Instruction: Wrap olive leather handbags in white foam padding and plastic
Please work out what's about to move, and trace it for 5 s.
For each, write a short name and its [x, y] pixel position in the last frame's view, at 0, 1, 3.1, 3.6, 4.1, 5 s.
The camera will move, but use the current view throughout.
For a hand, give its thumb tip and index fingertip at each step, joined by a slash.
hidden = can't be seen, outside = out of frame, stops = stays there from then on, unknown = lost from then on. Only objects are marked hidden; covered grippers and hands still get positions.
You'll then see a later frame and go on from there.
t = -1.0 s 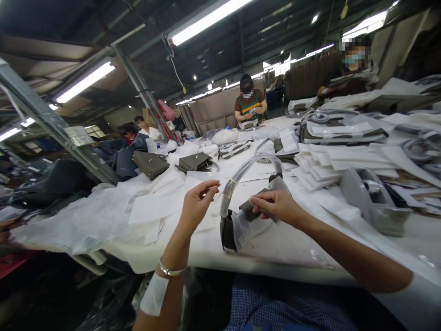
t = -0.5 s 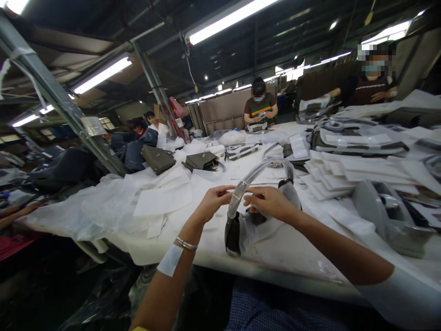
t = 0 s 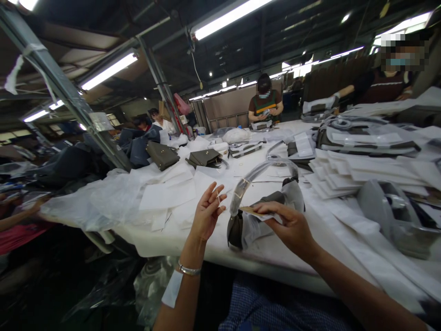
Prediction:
brown hang tag with string: [260, 215] [238, 208] hidden [234, 228] stops
coiled plastic-wrapped strap: hidden hidden hidden [347, 176] [258, 192] [263, 170]
left hand: [221, 199]/[215, 184] [235, 217]/[232, 196] unknown
right hand: [260, 214]/[256, 212] [249, 209]/[227, 200] unknown

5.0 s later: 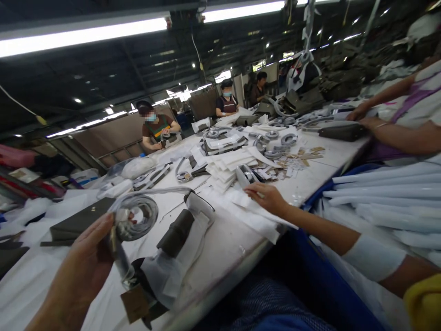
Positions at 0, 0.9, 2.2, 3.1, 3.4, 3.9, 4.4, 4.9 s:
foam-wrapped olive handbag: [172, 253] [188, 240] [183, 258] [181, 267] [183, 261] [190, 250] stops
coiled plastic-wrapped strap: [136, 217] [169, 215] [168, 216] [166, 221] [168, 222] [168, 221] [169, 218] [168, 216]
small white wrapping strip: hidden hidden hidden [174, 225] [176, 230] [167, 232] [163, 232] [162, 231]
left hand: [122, 216]/[123, 212] [159, 213]/[160, 209] [161, 225]/[171, 222] [161, 231]/[165, 220] [160, 234]/[163, 223] [161, 238]/[161, 222] [158, 242]/[160, 222] [164, 247]/[162, 225]
right hand: [248, 193]/[244, 191] [267, 177]/[269, 173] unknown

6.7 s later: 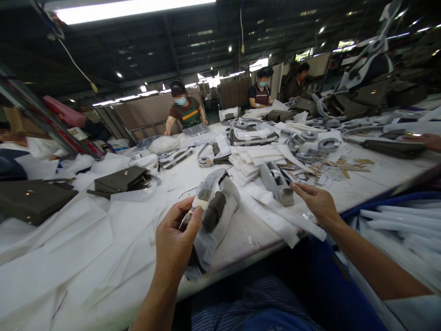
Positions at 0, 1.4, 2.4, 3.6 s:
foam-wrapped olive handbag: [212, 219] [208, 234] [212, 234] [207, 236]
coiled plastic-wrapped strap: [207, 191] [210, 197] [216, 196] [213, 191]
small white wrapping strip: [200, 204] [206, 206] [211, 210] [206, 207]
left hand: [200, 208]/[196, 199] [207, 214]/[204, 204] [209, 218]/[206, 207] [205, 214]/[201, 205]
right hand: [293, 186]/[293, 183] [214, 216]/[217, 219] [224, 208]/[223, 208] [210, 217]/[202, 214]

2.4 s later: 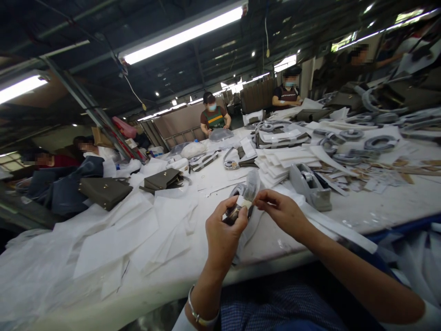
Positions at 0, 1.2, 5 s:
foam-wrapped olive handbag: [245, 223] [238, 226] [227, 157]
olive leather handbag with gold clasp: [163, 180] [163, 180] [264, 249]
left hand: [243, 210]/[239, 200] [239, 206]/[234, 199] [195, 170]/[199, 172]
right hand: [256, 202]/[254, 204] [243, 209]/[236, 206] unknown

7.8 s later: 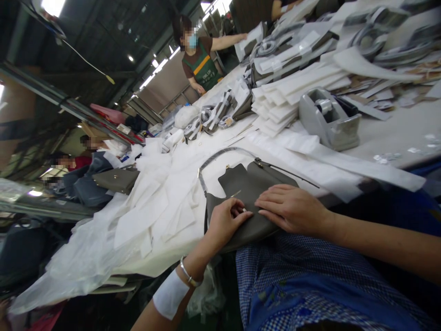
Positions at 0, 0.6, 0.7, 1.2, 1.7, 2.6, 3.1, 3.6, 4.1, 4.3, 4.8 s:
olive leather handbag with gold clasp: [249, 204] [239, 220] [238, 222] [241, 223] [243, 226] [243, 248] [249, 243] [252, 233] [252, 230] stops
left hand: [252, 215]/[245, 210] [222, 215]/[221, 210] [219, 215]/[218, 210] [217, 214]/[217, 213] [198, 227]/[189, 218] [214, 238]/[193, 221] [230, 237]/[212, 215] [233, 230]/[234, 218] [234, 220]/[236, 218] stops
right hand: [262, 213]/[254, 208] [262, 226]/[254, 209] [253, 220]/[245, 210] [223, 212]/[219, 208] [222, 214]/[223, 215] [227, 220]/[230, 221] [233, 225]/[233, 227] [238, 217]/[237, 219] [244, 219]/[243, 217] [249, 216]/[248, 209] [241, 216]/[240, 216]

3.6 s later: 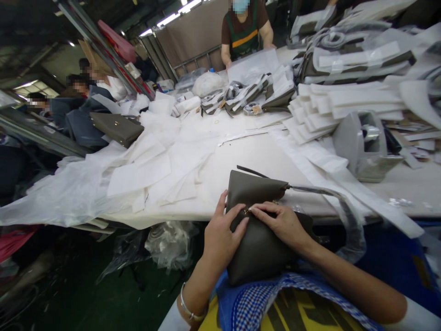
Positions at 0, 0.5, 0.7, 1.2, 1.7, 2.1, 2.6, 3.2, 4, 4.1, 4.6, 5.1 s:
left hand: [244, 219]/[247, 209] [246, 211]/[248, 209] [246, 209]/[248, 208] [245, 209]/[248, 209] [243, 211]/[246, 212] [244, 210]/[246, 211] [242, 209]/[246, 211] [242, 209]/[246, 211] [246, 212]/[249, 210] [248, 215]/[250, 210] [253, 216]/[255, 213] [251, 220]/[258, 215]
right hand: [253, 210]/[248, 210] [256, 213]/[253, 210] [261, 212]/[260, 204] [254, 210]/[251, 208] [251, 213]/[248, 210] [252, 212]/[246, 210] [250, 211]/[246, 212] [251, 212]/[246, 213] [254, 214]/[252, 215] [256, 215]/[253, 217] [269, 216]/[262, 213] [277, 203]/[265, 206]

